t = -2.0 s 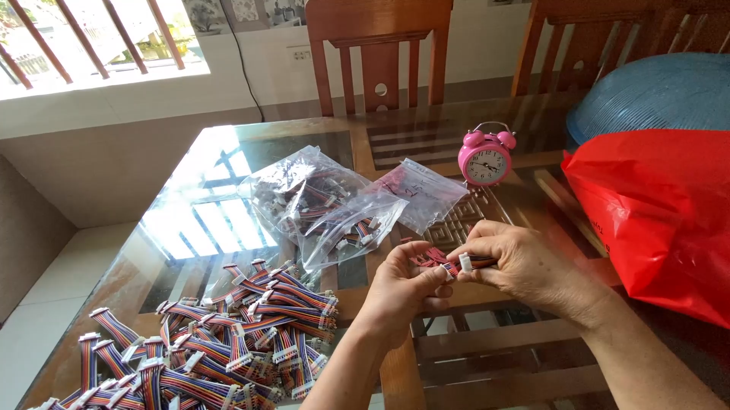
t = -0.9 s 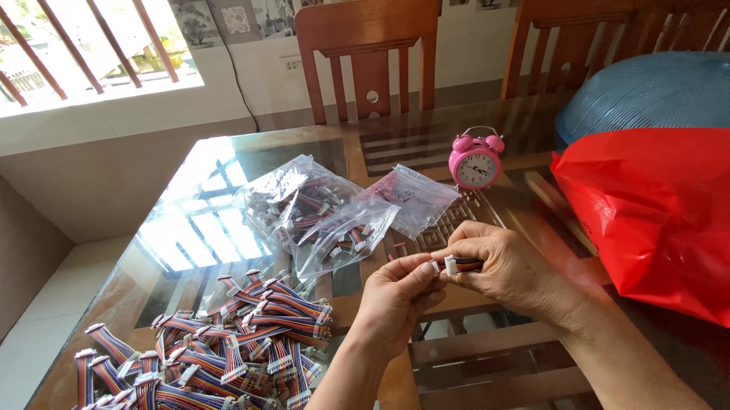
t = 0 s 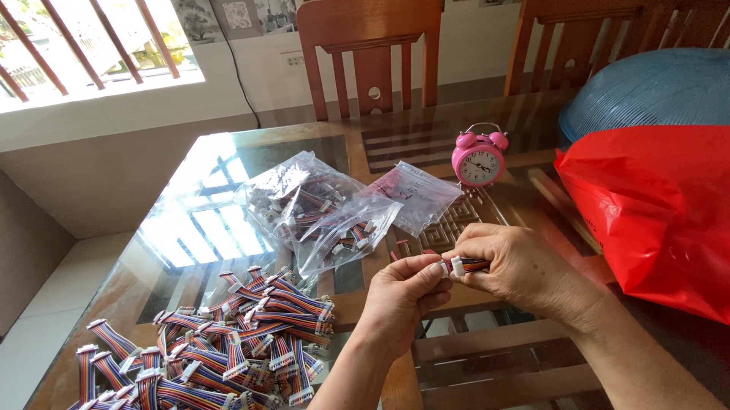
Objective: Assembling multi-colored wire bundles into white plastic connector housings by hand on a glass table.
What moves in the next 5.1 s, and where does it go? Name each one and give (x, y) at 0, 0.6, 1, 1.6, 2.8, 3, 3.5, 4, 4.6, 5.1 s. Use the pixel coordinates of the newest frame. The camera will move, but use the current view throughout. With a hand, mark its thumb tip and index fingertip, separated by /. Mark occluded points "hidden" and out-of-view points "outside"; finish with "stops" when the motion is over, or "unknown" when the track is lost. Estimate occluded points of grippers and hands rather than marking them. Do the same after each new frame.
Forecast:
ribbon cable with wide white connector: (465, 265) (468, 262) (466, 269) (467, 264) (457, 265) (461, 256) (455, 254) (453, 266) stops
right hand: (450, 275)/(448, 273) (449, 272)/(435, 258) (459, 279)/(451, 267) (451, 275)/(447, 271) (446, 274)/(431, 249) (451, 278)/(439, 233) (462, 255)/(464, 269) (462, 265)/(493, 283) (457, 270)/(467, 290) (461, 269)/(473, 290)

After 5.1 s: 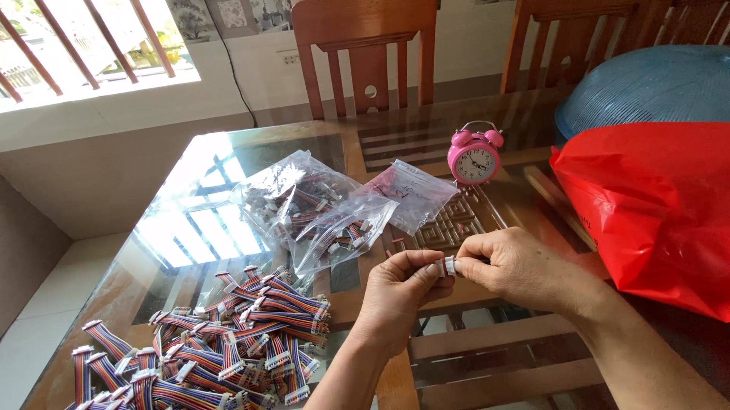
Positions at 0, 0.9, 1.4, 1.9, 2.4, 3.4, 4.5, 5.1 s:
ribbon cable with wide white connector: (451, 265) (453, 257) (442, 267) (460, 247) (446, 254) (451, 258) (465, 242) (463, 241)
multi-colored ribbon cable: (440, 268) (434, 259) (433, 268) (274, 255) hidden hidden hidden hidden
clear zip bag of ribbon cables: (311, 211) (311, 211) (311, 211) (311, 211) (311, 211) (311, 211) (299, 195) (296, 192)
left hand: (440, 265)/(441, 258) (424, 257)/(425, 251) (434, 263)/(436, 258) (250, 245)/(255, 236) (327, 262)/(324, 231) (430, 263)/(431, 267) (318, 225)/(339, 209) (313, 220)/(333, 221)
right hand: (456, 266)/(469, 287) (461, 257)/(467, 276) (449, 265)/(472, 281) (458, 265)/(452, 249) (440, 265)/(452, 265) (435, 275)/(442, 283) (456, 250)/(469, 264) (455, 248)/(470, 263)

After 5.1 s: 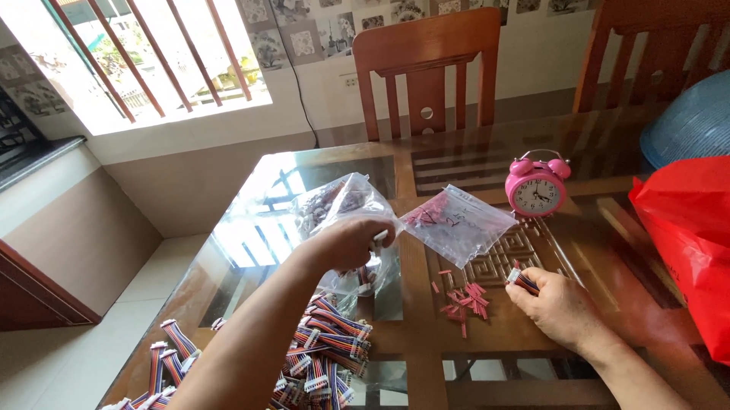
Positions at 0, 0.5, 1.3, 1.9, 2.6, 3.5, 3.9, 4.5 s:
ribbon cable with wide white connector: (519, 279) (521, 275) (520, 279) (525, 277) (522, 274) (528, 277) (555, 254) (514, 263)
handful of ribbon cables: (378, 243) (463, 291) (502, 401) (481, 407) stops
multi-colored ribbon cable: hidden hidden hidden hidden hidden hidden (486, 313) (457, 294)
clear zip bag of ribbon cables: (346, 220) (356, 236) (356, 236) (347, 233) (354, 235) stops
left hand: (361, 244)/(380, 248) (439, 279)/(464, 276) outside/(557, 391) (345, 265)/(340, 258) (366, 252)/(350, 255) outside (482, 286)/(501, 294) (454, 274)/(468, 254)
right hand: (509, 286)/(527, 304) (508, 287)/(514, 292) (509, 287)/(524, 302) (511, 288)/(515, 288) (509, 285)/(514, 286) (517, 286)/(523, 295) (533, 261)/(537, 270) (493, 276)/(489, 272)

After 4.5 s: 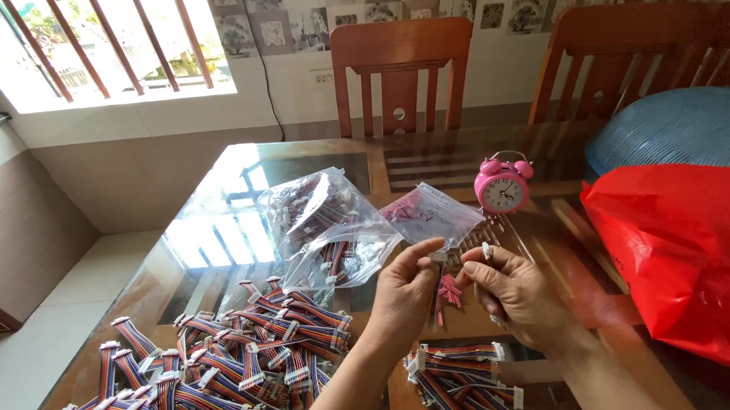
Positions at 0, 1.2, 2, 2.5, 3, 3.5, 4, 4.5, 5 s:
ribbon cable with wide white connector: (488, 253) (476, 272) (479, 277) (475, 282) (481, 279) (484, 280) (480, 286) (480, 279) (476, 286)
multi-colored ribbon cable: (437, 282) (471, 311) (451, 284) (454, 286) (457, 283) (460, 285) (460, 288) (456, 284) (453, 287)
left hand: (435, 262)/(447, 244) (457, 274)/(459, 281) (443, 271)/(448, 273) (451, 274)/(453, 275) (454, 275)/(459, 272) (457, 279)/(464, 277) (458, 280)/(465, 279) (454, 277)/(462, 276) (451, 281)/(461, 276)
right hand: (469, 265)/(465, 261) (457, 286)/(447, 268) (465, 288)/(460, 270) (465, 290)/(456, 273) (464, 286)/(453, 266) (471, 289)/(469, 286) (473, 290)/(471, 289) (461, 285)/(458, 286) (456, 291)/(444, 272)

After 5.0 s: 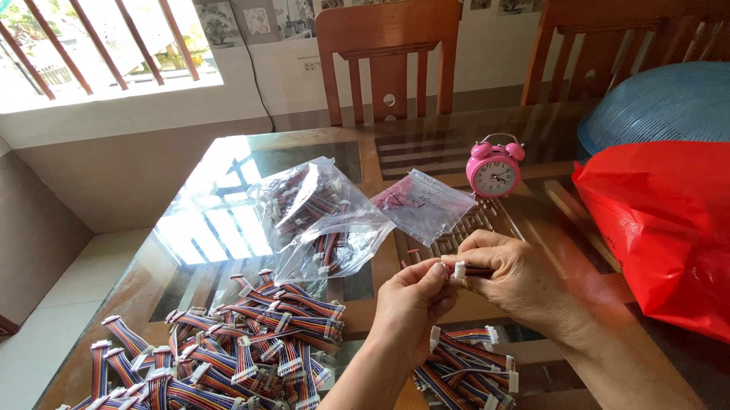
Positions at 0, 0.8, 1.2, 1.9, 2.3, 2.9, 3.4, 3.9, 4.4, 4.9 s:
ribbon cable with wide white connector: (468, 271) (468, 267) (468, 268) (470, 265) (471, 268) (471, 261) (467, 267) (470, 265) (470, 271) (477, 251)
left hand: (443, 267)/(453, 262) (442, 261)/(447, 259) (445, 264)/(446, 259) (441, 260)/(449, 258) (443, 261)/(450, 259) (440, 259)/(445, 256) (442, 259)/(447, 256) (443, 260)/(448, 255) (445, 264)/(451, 257) (439, 262)/(440, 256)
right hand: (448, 277)/(435, 258) (456, 272)/(445, 259) (457, 272)/(446, 262) (450, 271)/(439, 254) (455, 271)/(447, 268) (449, 270)/(442, 253) (451, 269)/(440, 253) (451, 270)/(437, 256) (475, 282)/(441, 254) (483, 258)/(480, 259)

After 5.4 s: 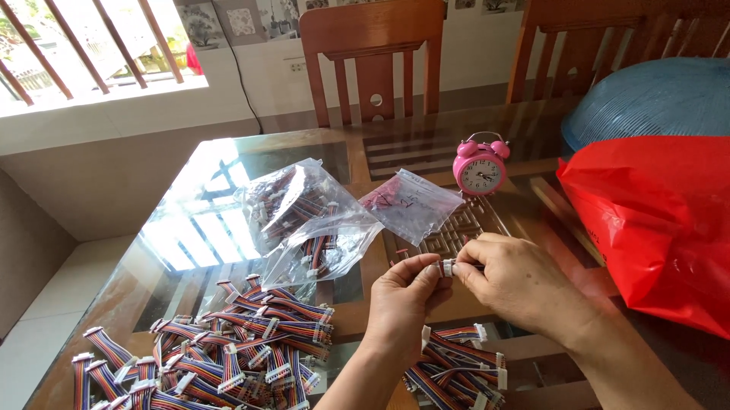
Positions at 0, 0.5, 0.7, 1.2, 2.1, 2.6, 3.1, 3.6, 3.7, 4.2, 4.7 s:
ribbon cable with wide white connector: (449, 268) (444, 272) (444, 268) (458, 254) (448, 272) (434, 318) (457, 272) (435, 291) (430, 298) (433, 294) (458, 261)
multi-colored ribbon cable: (439, 270) (434, 274) (435, 270) (436, 261) (410, 257) hidden hidden hidden hidden hidden hidden
multi-colored ribbon cable: hidden hidden hidden hidden hidden hidden hidden (396, 210) (402, 216) (418, 234) (433, 247)
left hand: (436, 266)/(438, 259) (435, 266)/(439, 261) (437, 266)/(440, 258) (427, 260)/(429, 253) (406, 258)/(414, 248) (259, 270)/(254, 257) (441, 266)/(449, 277) (367, 242)/(372, 223) (375, 245)/(381, 228) (404, 262)/(405, 248) (411, 266)/(417, 254)
right hand: (458, 267)/(461, 274) (449, 272)/(450, 280) (449, 270)/(449, 276) (464, 257)/(462, 265) (449, 282)/(438, 275) (428, 343)/(445, 337) (457, 287)/(472, 288) (435, 307)/(432, 307) (430, 312)/(430, 311) (428, 311)/(438, 301) (452, 279)/(457, 285)

